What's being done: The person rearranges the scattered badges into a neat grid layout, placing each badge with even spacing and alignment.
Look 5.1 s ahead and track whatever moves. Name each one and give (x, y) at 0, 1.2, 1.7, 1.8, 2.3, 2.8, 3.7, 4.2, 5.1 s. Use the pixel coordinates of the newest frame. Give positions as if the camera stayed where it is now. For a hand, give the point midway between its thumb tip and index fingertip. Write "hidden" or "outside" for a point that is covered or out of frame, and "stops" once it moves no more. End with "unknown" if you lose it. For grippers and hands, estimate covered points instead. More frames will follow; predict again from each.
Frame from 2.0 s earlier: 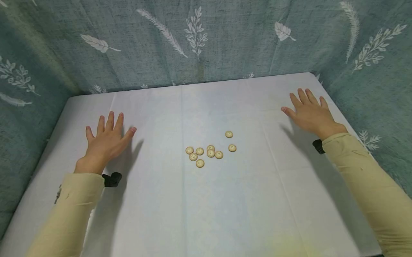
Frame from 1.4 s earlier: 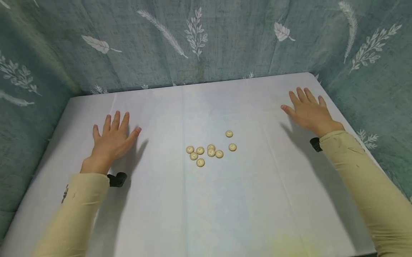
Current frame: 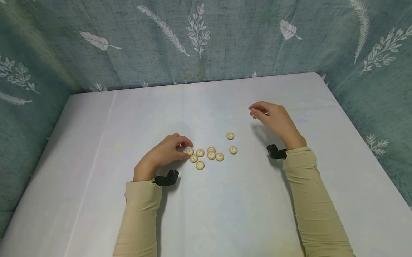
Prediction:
round cream button badge: (189, 151) (194, 143) (196, 141) stops
round cream button badge: (200, 153) (200, 153) (200, 153) (200, 153) (200, 153) (199, 154) (200, 152) (203, 144) (212, 127)
left hand: (186, 151) (188, 143) (190, 142) stops
right hand: (245, 111) (213, 134) (200, 147) (198, 149) (193, 152) (194, 155) (195, 152) (196, 145) (206, 128)

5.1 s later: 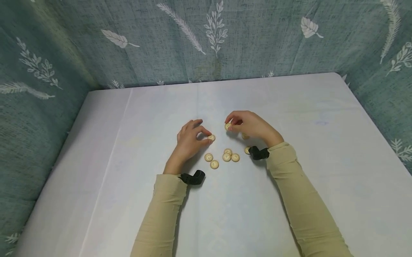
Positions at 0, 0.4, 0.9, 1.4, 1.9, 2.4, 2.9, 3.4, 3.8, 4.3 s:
round cream button badge: (228, 126) (228, 122) (219, 115) (216, 120) (213, 123) stops
right hand: (222, 126) (221, 121) (212, 114) (211, 119) (207, 123) (207, 123) (206, 123) (207, 116) (208, 117) (215, 126)

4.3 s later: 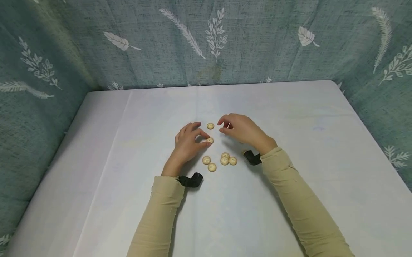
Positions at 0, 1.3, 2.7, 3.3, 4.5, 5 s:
round cream button badge: (207, 160) (207, 160) (208, 158) (224, 137) (241, 131) (240, 129)
right hand: (214, 129) (200, 159) (201, 158) (217, 138) (234, 131) (234, 129)

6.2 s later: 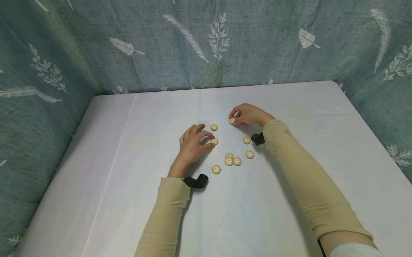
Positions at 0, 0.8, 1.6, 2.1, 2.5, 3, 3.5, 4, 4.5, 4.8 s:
round cream button badge: (232, 121) (219, 116) (212, 115) stops
right hand: (226, 121) (213, 116) (207, 116) (207, 115) (207, 115) (210, 111) (213, 113) (219, 123) (225, 132) (224, 137)

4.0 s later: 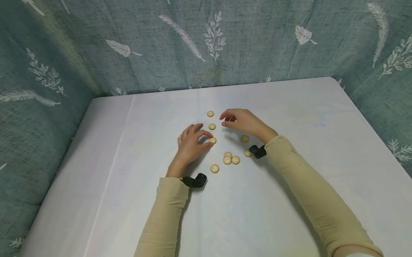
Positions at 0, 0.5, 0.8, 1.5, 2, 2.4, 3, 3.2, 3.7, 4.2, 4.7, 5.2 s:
round cream button badge: (227, 160) (227, 160) (227, 160) (227, 160) (226, 158) (225, 157) (226, 156) (225, 156) (225, 153) (226, 149) (231, 140) (237, 135)
right hand: (216, 122) (222, 131) (221, 136) (221, 151) (220, 158) (220, 158) (220, 158) (220, 157) (220, 155) (220, 150) (225, 141) (232, 134)

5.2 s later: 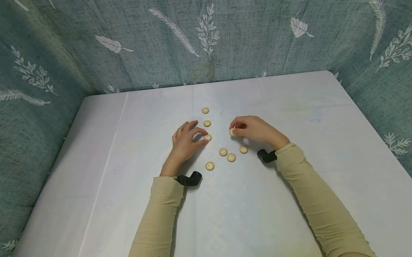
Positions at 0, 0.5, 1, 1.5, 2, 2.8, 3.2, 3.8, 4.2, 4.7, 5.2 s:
round cream button badge: (232, 132) (237, 129) (240, 127) (237, 121) (232, 117) (226, 111) (223, 108) stops
right hand: (226, 131) (231, 128) (234, 127) (232, 121) (227, 116) (221, 110) (217, 109) stops

